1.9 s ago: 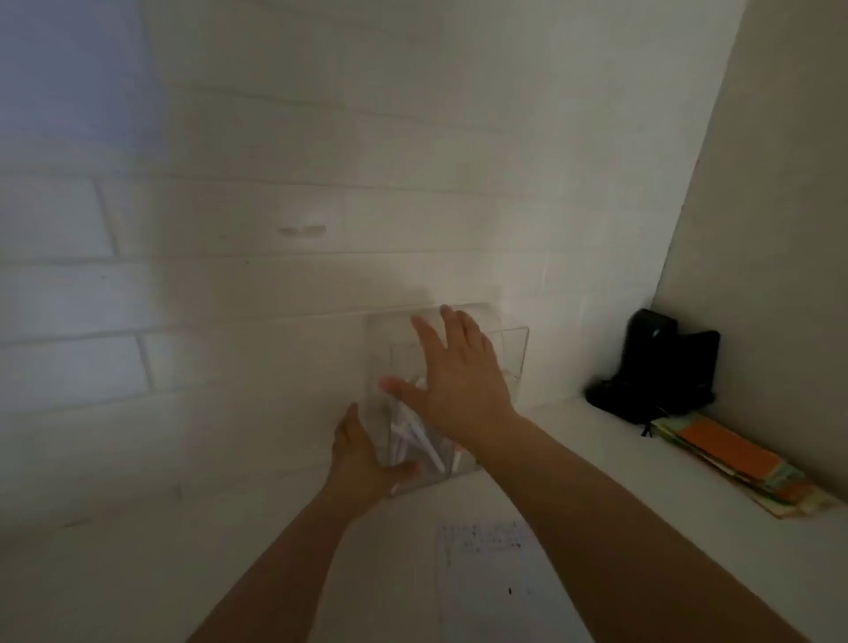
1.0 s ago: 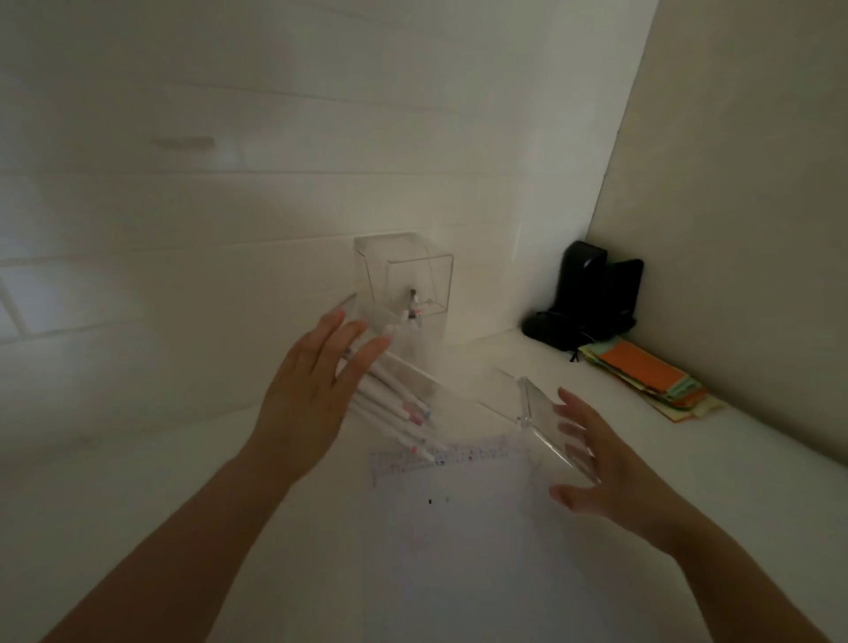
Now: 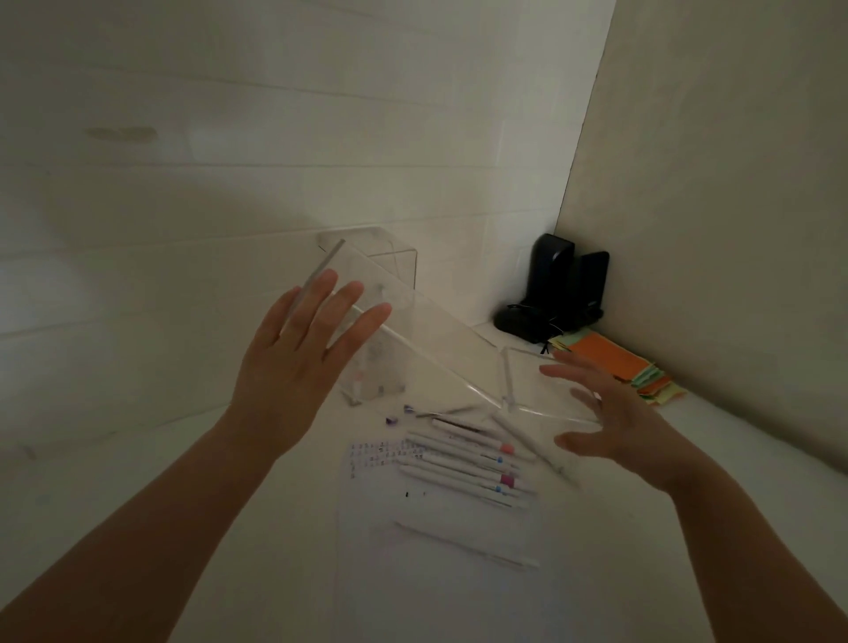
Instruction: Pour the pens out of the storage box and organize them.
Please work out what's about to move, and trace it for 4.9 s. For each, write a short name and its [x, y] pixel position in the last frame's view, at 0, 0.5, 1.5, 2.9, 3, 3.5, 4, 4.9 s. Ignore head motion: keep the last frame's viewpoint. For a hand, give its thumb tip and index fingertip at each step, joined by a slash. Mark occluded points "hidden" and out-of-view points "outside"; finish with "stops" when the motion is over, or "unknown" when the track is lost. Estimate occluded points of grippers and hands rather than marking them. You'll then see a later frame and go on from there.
wide clear plastic storage box: [417, 355] [362, 346] [284, 322] [291, 332] stops
clear storage box with lid knob: [375, 298] [375, 298] [411, 290] [456, 376] [459, 368] [494, 353] [467, 308] [376, 302]
left hand: [328, 320]/[373, 290] [358, 436]/[296, 345] [315, 389]/[297, 368] [398, 347]/[370, 283] [407, 339]/[377, 273] [435, 320]/[413, 289] [413, 365]/[403, 349] [379, 392]/[385, 380]
right hand: [549, 446]/[535, 372] [418, 362]/[449, 305] [384, 319]/[452, 283] [598, 468]/[594, 405] [601, 463]/[594, 401] [617, 407]/[616, 379] [478, 339]/[576, 292] [340, 318]/[421, 249]

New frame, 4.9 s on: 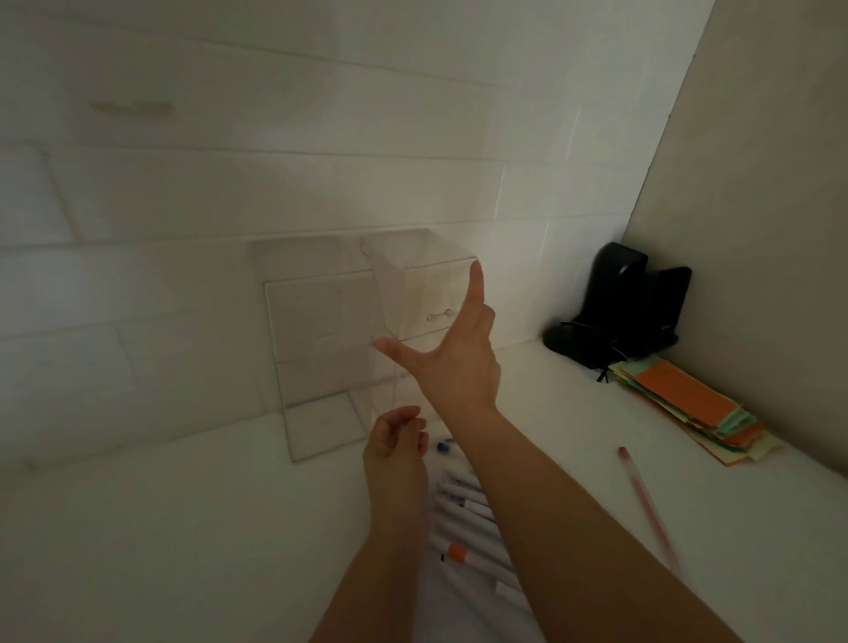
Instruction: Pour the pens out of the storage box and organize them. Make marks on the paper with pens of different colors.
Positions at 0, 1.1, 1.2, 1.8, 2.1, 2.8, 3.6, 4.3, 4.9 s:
clear storage box with lid knob: [417, 318] [416, 337] stops
bunch of pens: [466, 520] [517, 529] [515, 515] [493, 443] [507, 451] stops
white pen with dark blue band: hidden [522, 624] [529, 611] [472, 495] [509, 540] [577, 581] [565, 532] [544, 533] [629, 615]
white paper sheet with marks: [457, 603] [457, 603] [457, 603] [539, 640] outside outside outside stops
left hand: [414, 423]/[422, 411] [509, 610]/[475, 516] outside/[476, 522] outside/[548, 629] [506, 605]/[496, 540] [563, 570]/[511, 465] [543, 624]/[491, 485] [549, 571]/[539, 505] [565, 616]/[538, 609]
right hand: [375, 337]/[475, 259] [557, 642]/[548, 615] [561, 613]/[554, 562] [507, 487]/[489, 443] [618, 487]/[600, 456] [594, 623]/[612, 509] [622, 542]/[611, 538] [545, 581]/[533, 558] [566, 556]/[567, 602]

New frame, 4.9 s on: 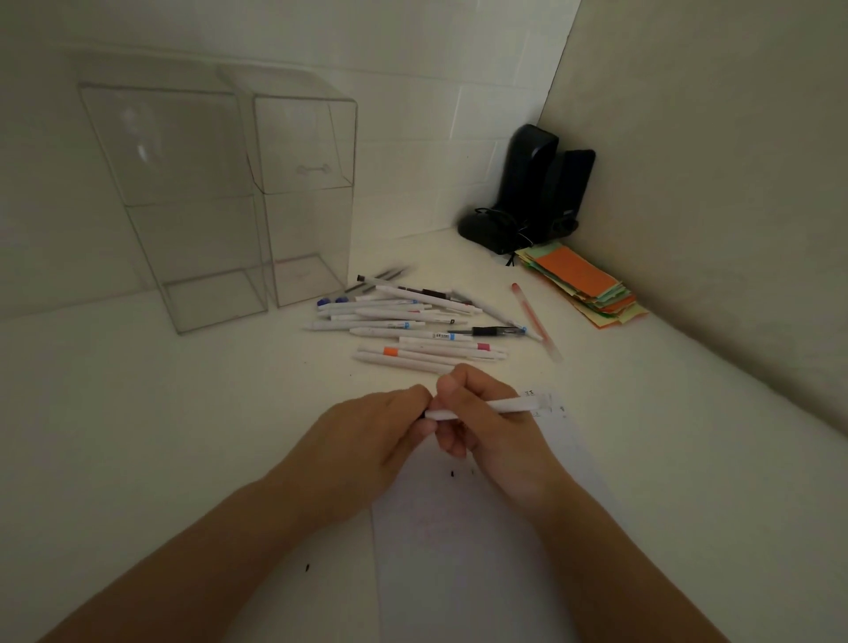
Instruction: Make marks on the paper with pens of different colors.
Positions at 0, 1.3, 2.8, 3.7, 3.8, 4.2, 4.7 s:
white pen with dark blue band: [480, 408] [457, 405] [483, 391] [477, 399] [482, 399] [493, 389] outside
left hand: [435, 425]/[418, 430] [384, 416]/[394, 411] [403, 403]/[416, 384] [434, 405]/[403, 441] [441, 414]/[412, 454] [458, 420]/[426, 454] outside
right hand: [439, 379]/[438, 415] [396, 413]/[422, 422] [466, 352]/[438, 393] [458, 355]/[446, 409] [456, 356]/[447, 410] [451, 356]/[469, 402] outside

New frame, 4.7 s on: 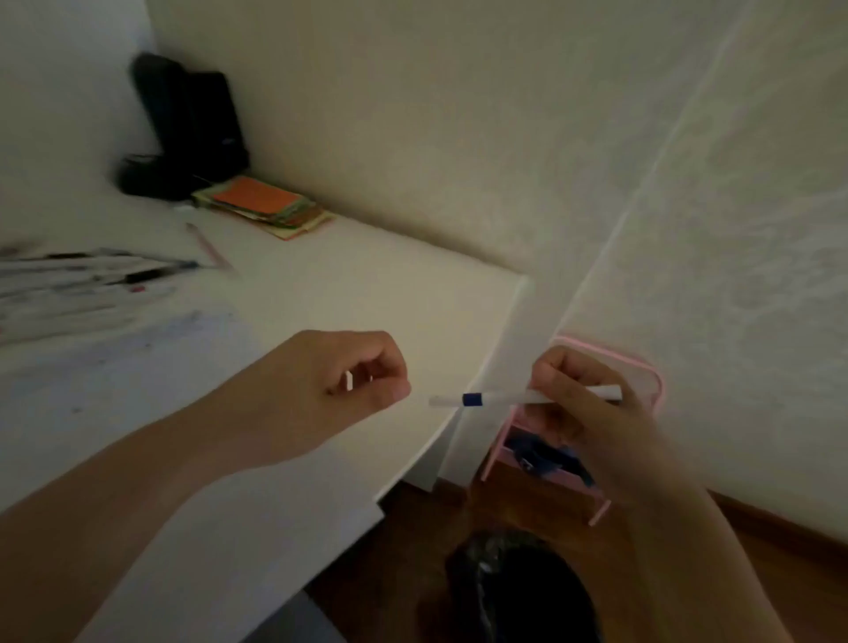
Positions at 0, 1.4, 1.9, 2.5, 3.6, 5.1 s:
white click pen with red dot: [42, 336] [42, 336] [41, 338] [4, 310] [26, 327] [64, 290]
left hand: [400, 380]/[384, 392] outside outside outside outside outside
right hand: [517, 357]/[524, 395] [80, 362]/[70, 341] [66, 319]/[58, 311] [25, 233]/outside outside outside

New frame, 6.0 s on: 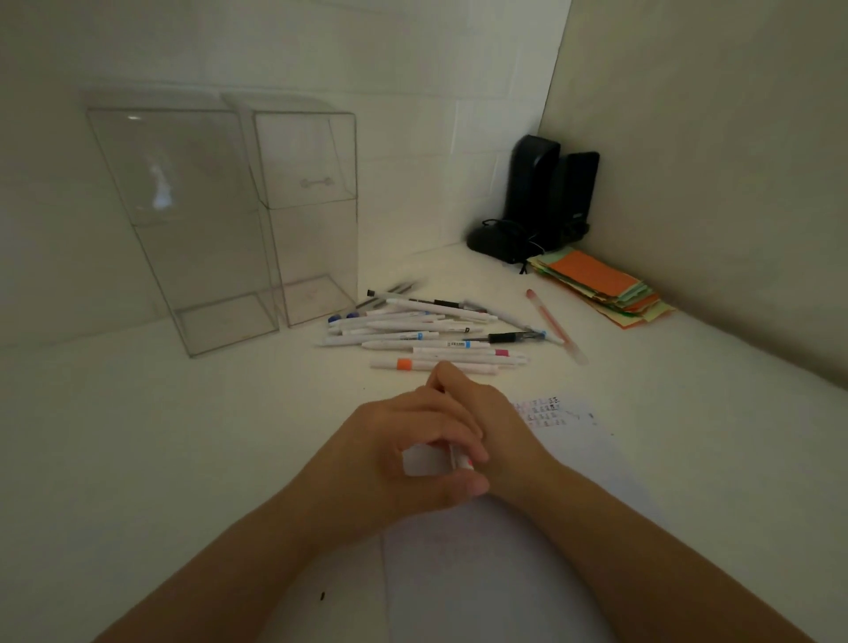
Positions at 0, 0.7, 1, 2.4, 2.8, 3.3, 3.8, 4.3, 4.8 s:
white click pen with red dot: [460, 453] hidden hidden [249, 416] stops
white pen with orange band: [435, 366] [431, 369] [423, 366] [466, 402] [477, 397] [481, 399] [475, 392] [477, 399] [501, 392]
left hand: [490, 484]/[489, 453] [306, 375]/[291, 399] [332, 355]/[332, 349] [398, 423]/[395, 413] [397, 423]/[393, 412] [398, 423]/[393, 413] [381, 404]/[417, 377] [400, 420]/[440, 384] [444, 408]/[429, 433]
right hand: [416, 421]/[432, 413] [460, 377]/[459, 361] [455, 365]/[452, 368] [404, 421]/[430, 425] [420, 417]/[450, 422] [428, 416]/[454, 422] [465, 343]/[438, 391] [456, 355]/[437, 408] [479, 355]/[468, 401]

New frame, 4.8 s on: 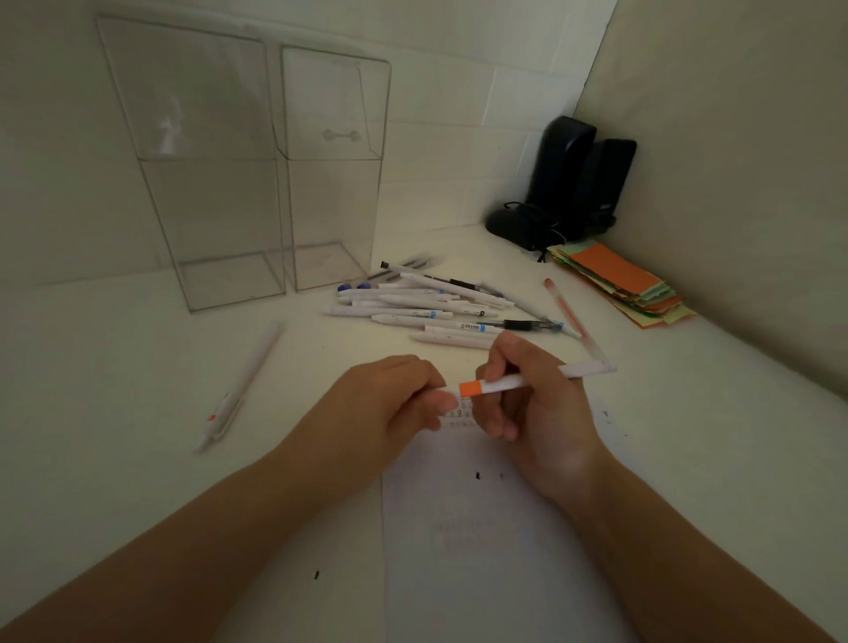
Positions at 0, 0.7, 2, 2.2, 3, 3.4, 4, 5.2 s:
white pen with orange band: [523, 379] outside hidden hidden hidden hidden hidden hidden
white click pen with red dot: hidden hidden hidden hidden [448, 349] [461, 363] [493, 359] [500, 374]
left hand: [461, 391]/[441, 416] outside/[831, 641] [663, 568]/[649, 543] [400, 449]/[417, 435] [392, 404]/[411, 400] [430, 425]/[433, 335] [438, 460]/[444, 337] [394, 396]/[417, 395]
right hand: [501, 338]/[486, 386] outside [740, 552]/[720, 556] [501, 415]/[498, 421] [472, 337]/[455, 312] [467, 329]/[459, 282] [458, 341]/[438, 302] [414, 397]/[446, 408]

